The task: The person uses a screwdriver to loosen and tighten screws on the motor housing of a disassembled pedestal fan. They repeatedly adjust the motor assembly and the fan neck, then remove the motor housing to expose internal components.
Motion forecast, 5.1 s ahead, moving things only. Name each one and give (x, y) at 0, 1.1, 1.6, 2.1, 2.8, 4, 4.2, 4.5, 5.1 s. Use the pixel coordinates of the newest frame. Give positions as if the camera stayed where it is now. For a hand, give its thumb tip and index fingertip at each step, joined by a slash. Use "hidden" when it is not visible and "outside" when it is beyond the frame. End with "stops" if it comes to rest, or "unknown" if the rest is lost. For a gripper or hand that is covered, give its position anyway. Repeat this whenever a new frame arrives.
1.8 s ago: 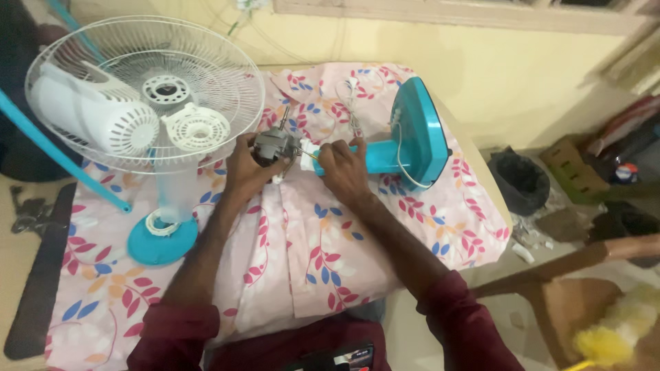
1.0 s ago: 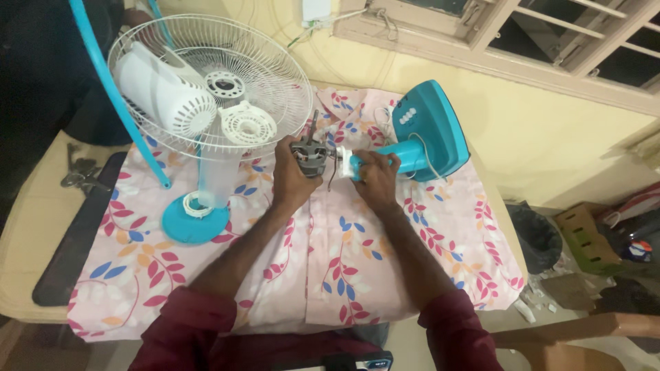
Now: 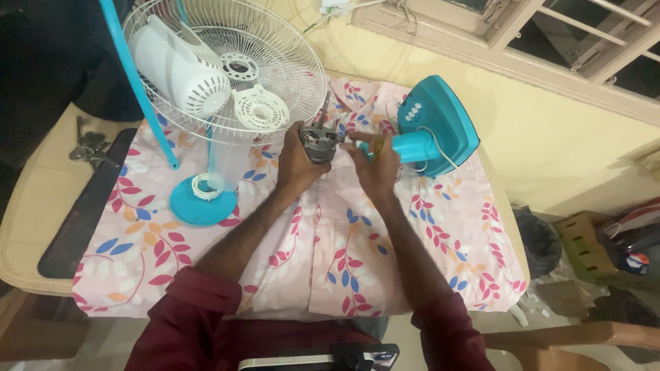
yellow screwdriver: (376, 147) (361, 93) (381, 155) (368, 168) (363, 170) (350, 167) (344, 171) (355, 172) (359, 175)
left hand: (328, 164)/(298, 121) (332, 166)/(314, 128) (335, 164)/(318, 139) (331, 162)/(332, 153) (333, 152)/(332, 150) (324, 139)/(308, 165) (322, 137)/(308, 167) (325, 138)/(307, 162) (323, 203)/(327, 142)
right hand: (346, 143)/(372, 147) (338, 107)/(347, 113) (349, 166)/(357, 156) (343, 180)/(358, 179) (342, 181)/(347, 177) (349, 186)/(349, 174) (349, 180)/(345, 176) (345, 176)/(348, 168) (345, 175)/(354, 176)

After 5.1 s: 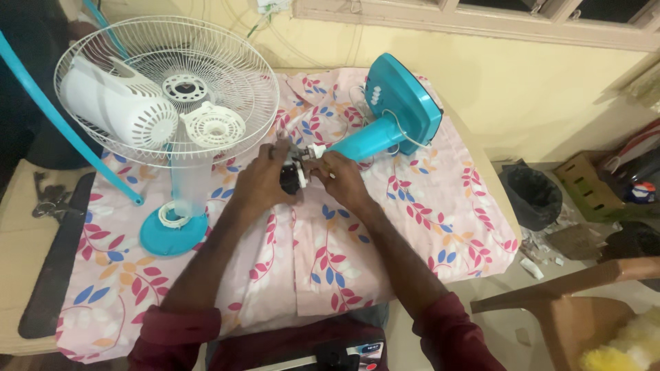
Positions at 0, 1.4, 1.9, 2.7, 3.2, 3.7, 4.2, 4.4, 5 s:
yellow screwdriver: (322, 170) (327, 166) (318, 163) (331, 211) stops
left hand: (296, 204)/(287, 141) (308, 194)/(306, 151) (300, 182)/(300, 160) (300, 183)/(301, 162) (301, 184)/(301, 161) (302, 184)/(301, 161) (304, 182)/(302, 162) (304, 178)/(298, 157) (304, 174)/(304, 165)
right hand: (313, 171)/(322, 171) (311, 168)/(325, 168) (305, 168)/(318, 164) (365, 194)/(366, 187) (409, 192)/(403, 182) (405, 187)/(407, 187) (331, 185)/(332, 186) (310, 173)/(306, 177) (313, 164)/(307, 171)

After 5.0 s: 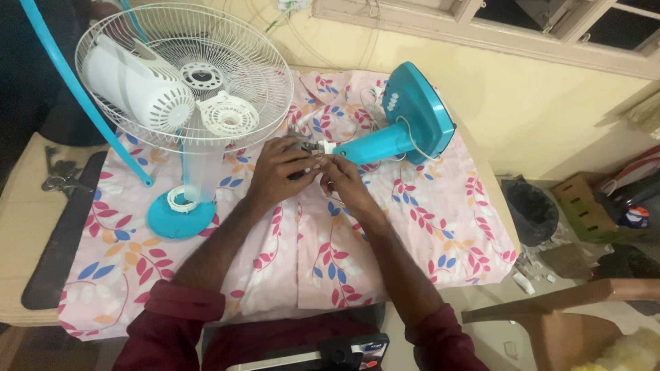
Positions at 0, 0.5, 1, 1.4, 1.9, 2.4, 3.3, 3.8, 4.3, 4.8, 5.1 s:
left hand: (316, 170)/(317, 160) (314, 171)/(315, 163) (314, 170)/(313, 162) (312, 164)/(312, 158) (315, 165)/(316, 158) (299, 185)/(308, 157) (308, 181)/(311, 156) stops
right hand: (325, 161)/(318, 167) (323, 163)/(318, 162) (323, 165)/(320, 160) (322, 167)/(321, 161) (320, 163)/(322, 157) (322, 166)/(318, 163) (320, 169)/(316, 170) (321, 172)/(318, 168) (316, 168)/(317, 170) (316, 168)/(319, 172) (317, 174)/(316, 168)

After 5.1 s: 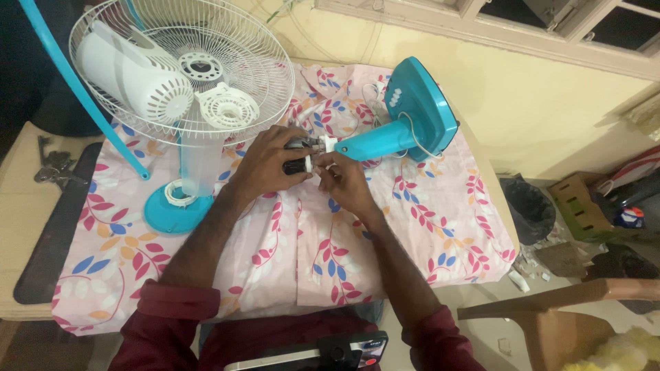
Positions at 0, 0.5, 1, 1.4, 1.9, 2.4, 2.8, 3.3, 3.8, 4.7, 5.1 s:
yellow screwdriver: hidden hidden hidden hidden hidden hidden (350, 196) (344, 173) (346, 172) (339, 170) (340, 170)
right hand: (318, 170)/(317, 165) (318, 169)/(316, 165) (316, 166)/(319, 164) (317, 157)/(316, 170) (317, 169)/(318, 164) (327, 159)/(329, 161) (356, 196)/(357, 191) (341, 177)/(339, 168) (341, 176)/(340, 165) (339, 165)/(343, 164) (336, 170)/(339, 164)

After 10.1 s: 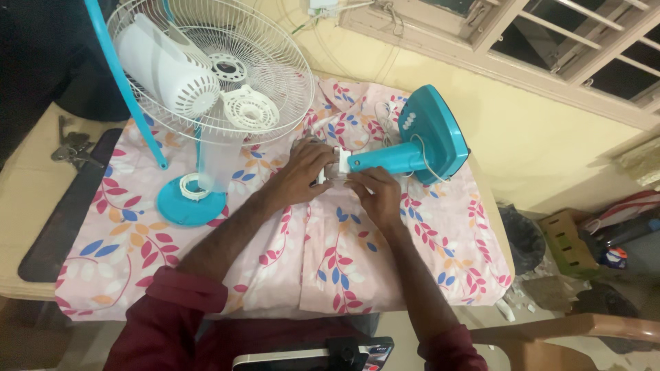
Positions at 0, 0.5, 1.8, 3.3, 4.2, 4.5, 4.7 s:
yellow screwdriver: (351, 180) (352, 181) (348, 163) (348, 164) (355, 179) stops
left hand: (329, 186)/(335, 159) (329, 193)/(335, 176) (329, 184)/(337, 154) (327, 185)/(341, 159) (331, 188)/(336, 157) stops
right hand: (350, 184)/(351, 173) (351, 184)/(352, 173) (335, 167)/(330, 172) (334, 165)/(333, 169) (356, 182)/(355, 172) stops

